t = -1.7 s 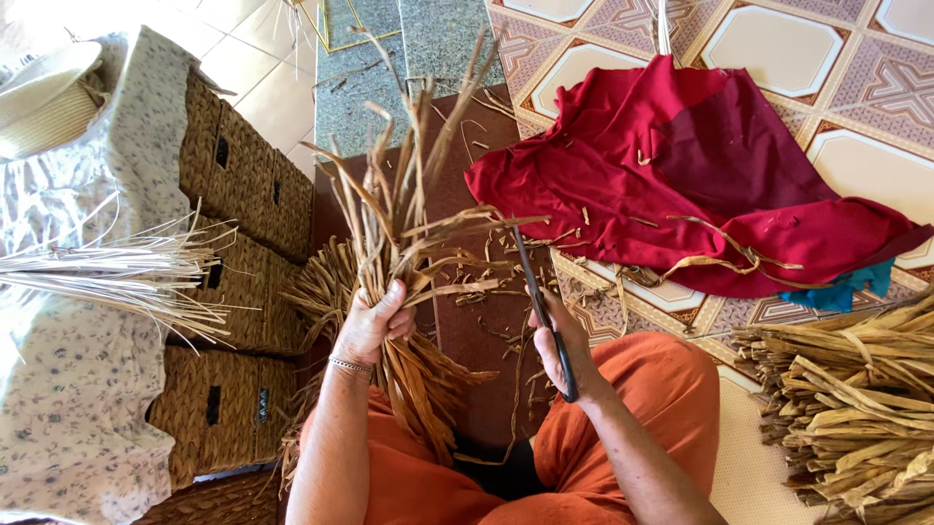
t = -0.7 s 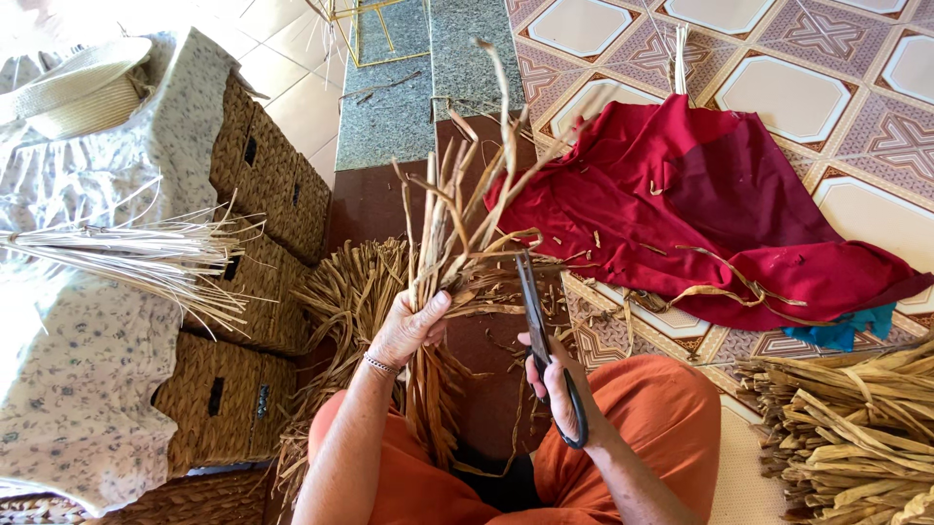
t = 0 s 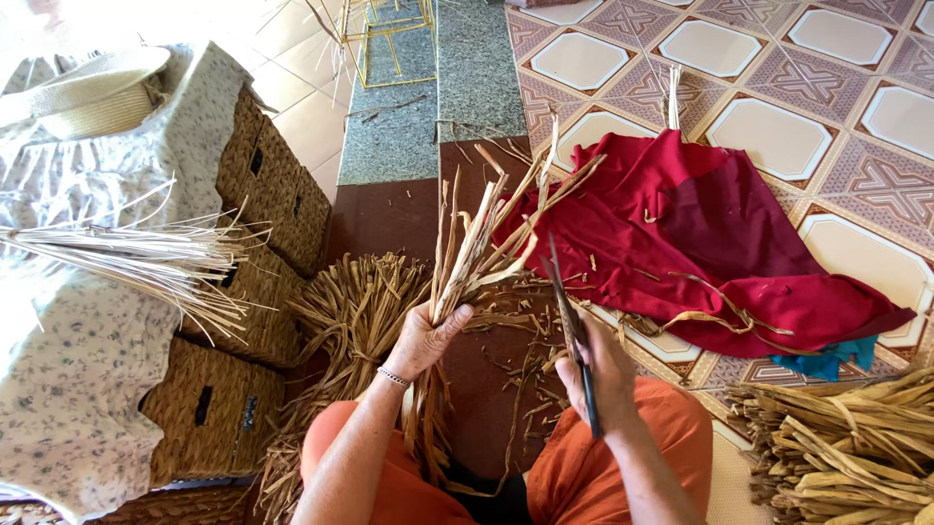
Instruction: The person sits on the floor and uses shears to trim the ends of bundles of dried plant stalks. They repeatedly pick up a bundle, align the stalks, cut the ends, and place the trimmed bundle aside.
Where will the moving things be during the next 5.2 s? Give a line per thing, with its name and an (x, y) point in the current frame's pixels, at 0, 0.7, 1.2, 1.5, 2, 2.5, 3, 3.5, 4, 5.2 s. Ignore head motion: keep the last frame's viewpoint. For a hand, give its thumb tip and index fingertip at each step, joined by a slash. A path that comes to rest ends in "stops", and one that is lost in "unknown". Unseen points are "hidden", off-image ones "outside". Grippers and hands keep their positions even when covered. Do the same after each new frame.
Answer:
black-handled shears: (574, 338) (587, 338) (586, 352) (605, 342) (575, 339) (569, 331) (562, 339) (609, 346) (636, 335) (608, 352)
loose bundle of dried stalks: (442, 306) (452, 311) (450, 312) (451, 309) (456, 315) (462, 316) (464, 323) (436, 322) (442, 332) (420, 309)
left hand: (468, 311)/(464, 322) (473, 324)/(469, 324) (468, 324)/(465, 331) (465, 322)/(464, 332) (468, 322)/(460, 343) (465, 323)/(461, 346) (482, 337)/(475, 350) (462, 337)/(455, 339) (466, 354)/(466, 345) (399, 301)/(441, 328)
right hand: (563, 361)/(579, 309) (585, 357)/(573, 332) (598, 376)/(565, 345) (609, 367)/(587, 331) (567, 358)/(574, 324) (566, 354)/(560, 314) (569, 346)/(562, 374) (627, 358)/(582, 341) (666, 348)/(613, 317) (620, 347)/(589, 349)

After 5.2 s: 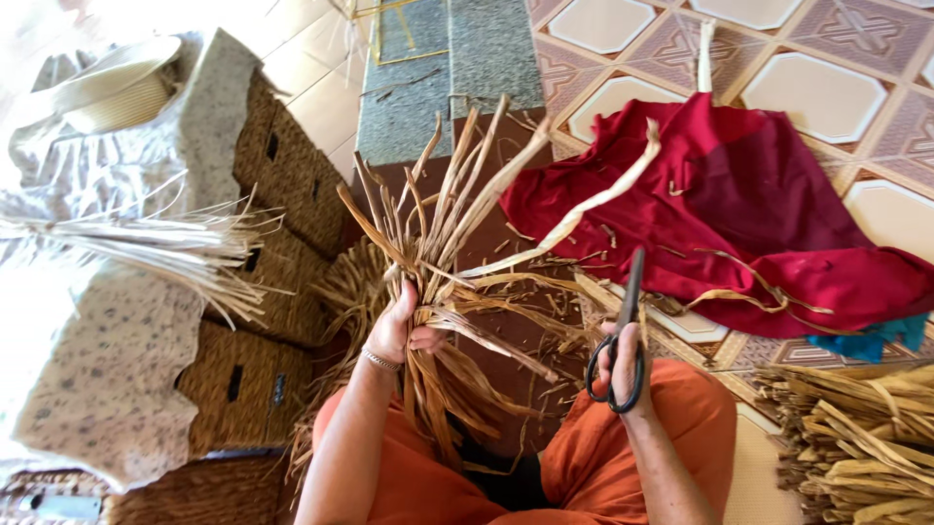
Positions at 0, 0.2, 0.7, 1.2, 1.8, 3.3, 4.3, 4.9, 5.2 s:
black-handled shears: (623, 332) (597, 335) (603, 333) (577, 342) (538, 327) (558, 325) (558, 326) (591, 322) (627, 325)
loose bundle of dried stalks: (423, 292) (413, 295) (422, 293) (438, 282) (455, 293) (467, 299) stops
left hand: (402, 284)/(446, 310) (388, 284)/(439, 319) (423, 282)/(451, 309) (464, 280)/(466, 286) (491, 311)/(489, 297) (453, 273)/(472, 325) (468, 285)/(485, 326) (510, 331)/(496, 299) (494, 319)/(481, 280)
right hand: (636, 327)/(604, 329) (599, 338)/(582, 337) (600, 332)/(587, 330) (575, 360)/(554, 331) (530, 345)/(530, 319) (543, 344)/(560, 307) (546, 353)/(562, 304) (591, 340)/(570, 321) (642, 319)/(603, 318)

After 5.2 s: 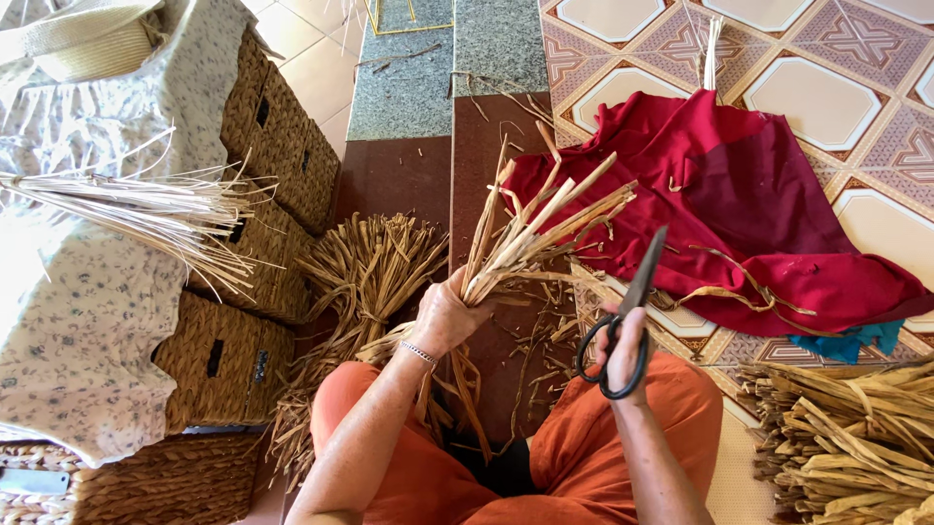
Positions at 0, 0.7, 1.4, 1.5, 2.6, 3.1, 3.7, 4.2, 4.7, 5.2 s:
black-handled shears: (625, 318) (660, 276) (654, 282) (652, 282) (542, 340) stops
loose bundle of dried stalks: (473, 289) (481, 313) (478, 313) (477, 313) (362, 269) (424, 319) (850, 398) outside outside outside
wide dried stalk: (714, 290) (714, 290) (714, 290) (714, 290) (714, 290) (714, 290) (714, 290) (714, 290) (714, 290) (766, 293)
left hand: (496, 305)/(485, 265) (478, 323)/(496, 288) (465, 322)/(489, 289) (463, 321)/(487, 287) (401, 254)/(400, 255) (467, 299)/(453, 317) (570, 355)/(564, 308) (564, 363)/(557, 336) (537, 341)/(535, 322) (528, 315)/(531, 306)
right hand: (642, 312)/(601, 309) (639, 298)/(668, 258) (645, 297)/(649, 282) (650, 292)/(647, 285) (539, 366)/(557, 334) (444, 437)/(482, 340) (817, 398)/(820, 379) outside (924, 428)/outside (702, 311)/(710, 296)

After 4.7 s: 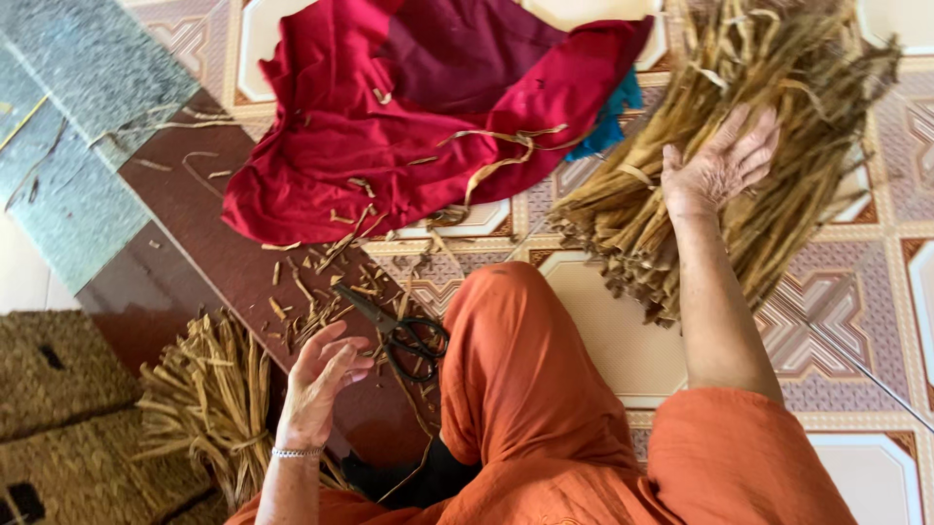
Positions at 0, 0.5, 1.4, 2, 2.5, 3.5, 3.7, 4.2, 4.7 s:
wide dried stalk: (485, 172) (471, 172) (301, 324) (209, 352) (171, 388) (224, 397) (286, 409) (362, 401) (759, 126)
left hand: (346, 349)/(342, 325) (317, 337)/(322, 318) (308, 330)/(319, 317) (154, 350)/(165, 359) (69, 421)/(84, 433) (134, 457)/(145, 459) (257, 405)/(256, 401) (350, 398)/(338, 368) (330, 383)/(333, 368)
right hand: (666, 141)/(755, 93) (475, 179)/(472, 161) (326, 339)/(324, 330) (336, 326)/(338, 340) (366, 305)/(366, 310) (388, 254)/(390, 237) (340, 394)/(316, 347) (399, 383)/(386, 368) (785, 108)/(801, 107)

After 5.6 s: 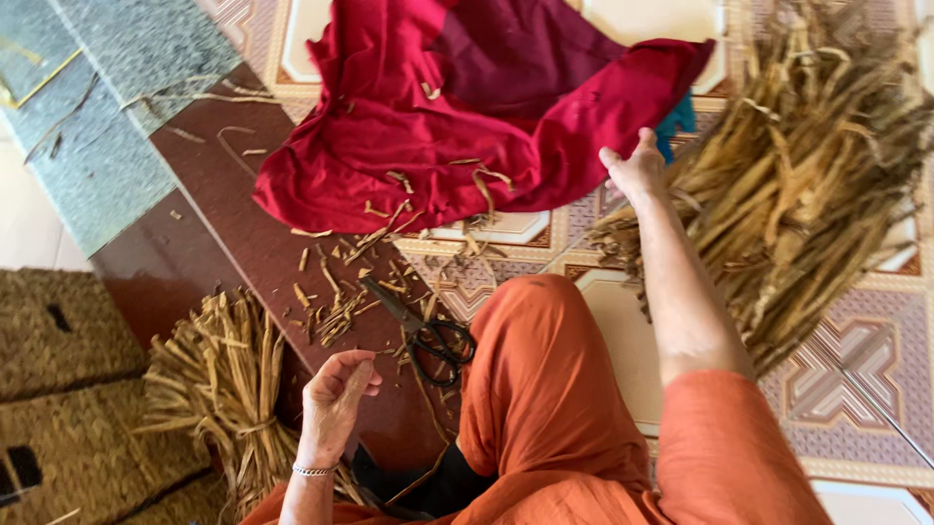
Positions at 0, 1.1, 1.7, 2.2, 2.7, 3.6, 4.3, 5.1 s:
thin dried stalk: (482, 190) (377, 333) (354, 335) (228, 359) (294, 351) (427, 305) (470, 282) (771, 219)
thin brown dried stalk: (435, 464) (435, 464) (435, 464) (435, 464) (391, 357) (407, 319) stops
left hand: (366, 366)/(372, 357) (343, 326)/(359, 323) (295, 328)/(304, 332) (252, 354)/(262, 347) (320, 371)/(314, 362) (399, 381)/(417, 380) (423, 417)/(432, 415) (386, 410)/(387, 395)
right hand: (603, 145)/(629, 124) (399, 357)/(400, 353) (428, 355)/(429, 356) (441, 389)/(433, 393) (395, 359)/(393, 355) (421, 257)/(415, 245) (498, 192)/(496, 185) (777, 230)/(769, 234)

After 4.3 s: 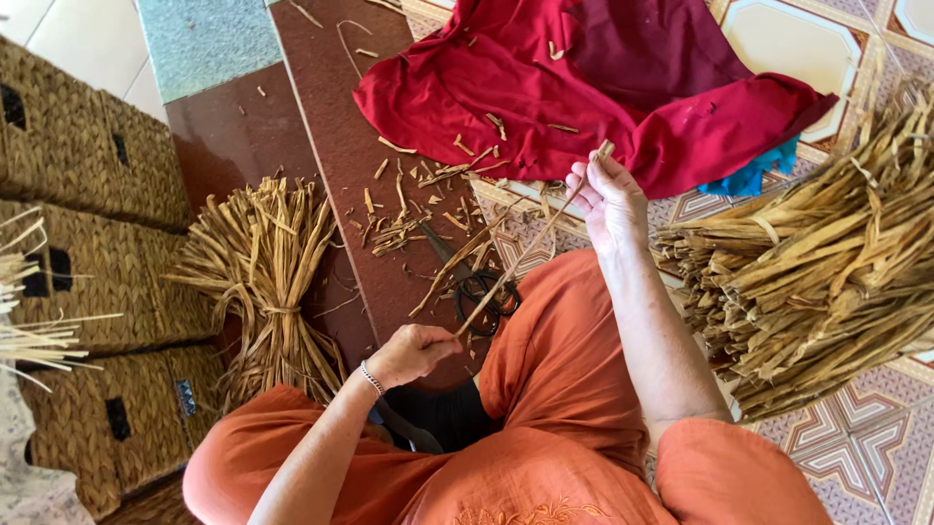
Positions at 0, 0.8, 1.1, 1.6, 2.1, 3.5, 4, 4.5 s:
red cloth: (584, 88) (584, 88) (584, 88) (584, 88) (592, 53) (381, 63) (318, 19) (418, 232)
thin dried stalk: (528, 245) (854, 277) hidden hidden hidden hidden hidden hidden
left hand: (452, 348)/(459, 350) (415, 334)/(418, 323) (418, 335)/(420, 324) (434, 317)/(436, 307) (437, 306)/(438, 296) outside outside (326, 254)/(338, 216)
right hand: (597, 165)/(596, 158) (850, 278)/(842, 280) (757, 313)/(750, 304) (663, 194)/(669, 160) (620, 131)/(621, 127) outside unknown

